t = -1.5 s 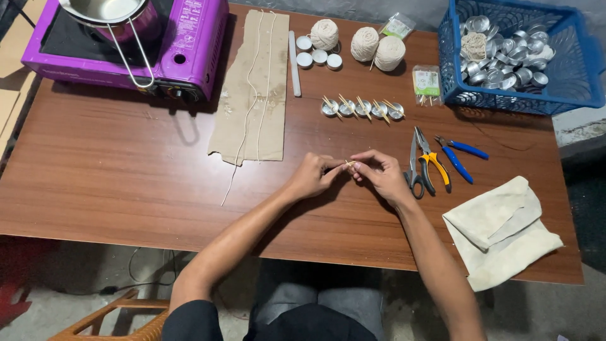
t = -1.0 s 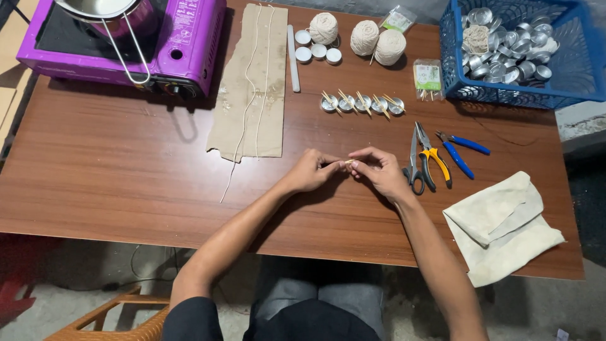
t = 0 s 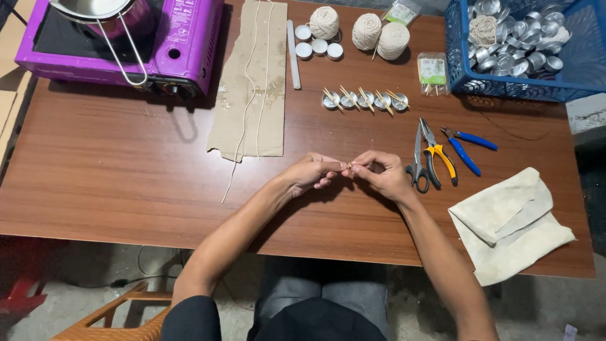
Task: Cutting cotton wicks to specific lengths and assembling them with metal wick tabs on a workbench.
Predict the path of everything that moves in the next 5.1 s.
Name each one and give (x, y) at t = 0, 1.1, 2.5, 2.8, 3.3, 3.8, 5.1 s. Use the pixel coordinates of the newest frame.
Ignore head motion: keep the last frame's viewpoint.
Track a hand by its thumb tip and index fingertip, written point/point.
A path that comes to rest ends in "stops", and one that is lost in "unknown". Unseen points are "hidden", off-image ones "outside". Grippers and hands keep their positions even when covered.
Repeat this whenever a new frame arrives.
right hand: (351, 169)/(352, 167) (352, 173)/(349, 169) (357, 168)/(353, 165) (353, 164)/(350, 161) (354, 161)/(359, 148) (357, 160)/(356, 166) (354, 168)/(353, 163)

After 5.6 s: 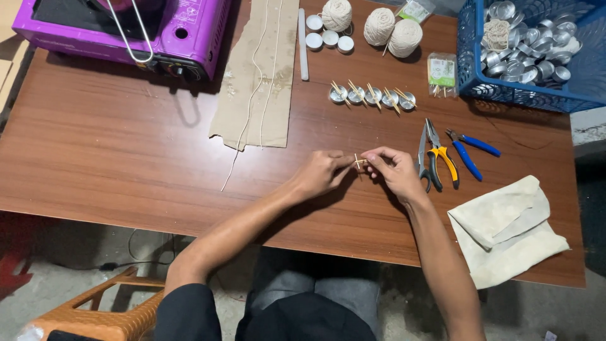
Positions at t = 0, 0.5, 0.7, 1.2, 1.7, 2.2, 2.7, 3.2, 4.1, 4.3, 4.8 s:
left hand: (351, 169)/(359, 169) (347, 169)/(353, 166) (351, 170)/(355, 168) (353, 164)/(352, 162) (353, 168)/(353, 164) (351, 164)/(354, 160) (349, 163)/(359, 158) (351, 162)/(360, 159) (352, 161)/(353, 172) (354, 157)/(352, 172) (349, 151)/(349, 168)
right hand: (369, 157)/(364, 157) (365, 161)/(363, 163) (368, 163)/(366, 167) (374, 155)/(371, 163) (370, 161)/(369, 168) (372, 158)/(372, 168) (364, 160)/(363, 153) (362, 161)/(359, 158) (361, 163)/(359, 159) (363, 161)/(360, 158) (375, 158)/(382, 140)

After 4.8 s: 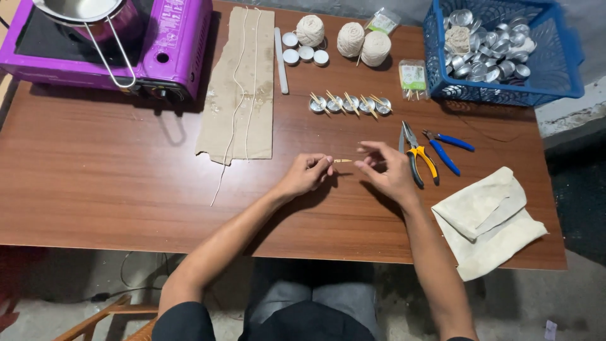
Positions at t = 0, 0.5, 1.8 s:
wooden toothpicks tied with wick: (340, 161) (344, 163) (334, 148)
yellow and black needle-nose pliers: (418, 152) (417, 152) (360, 165)
left hand: (331, 159)/(332, 174) (334, 160)/(334, 176) (324, 149)/(324, 164)
right hand: (355, 163)/(360, 146) (411, 167)/(423, 167) (365, 179)/(356, 177)

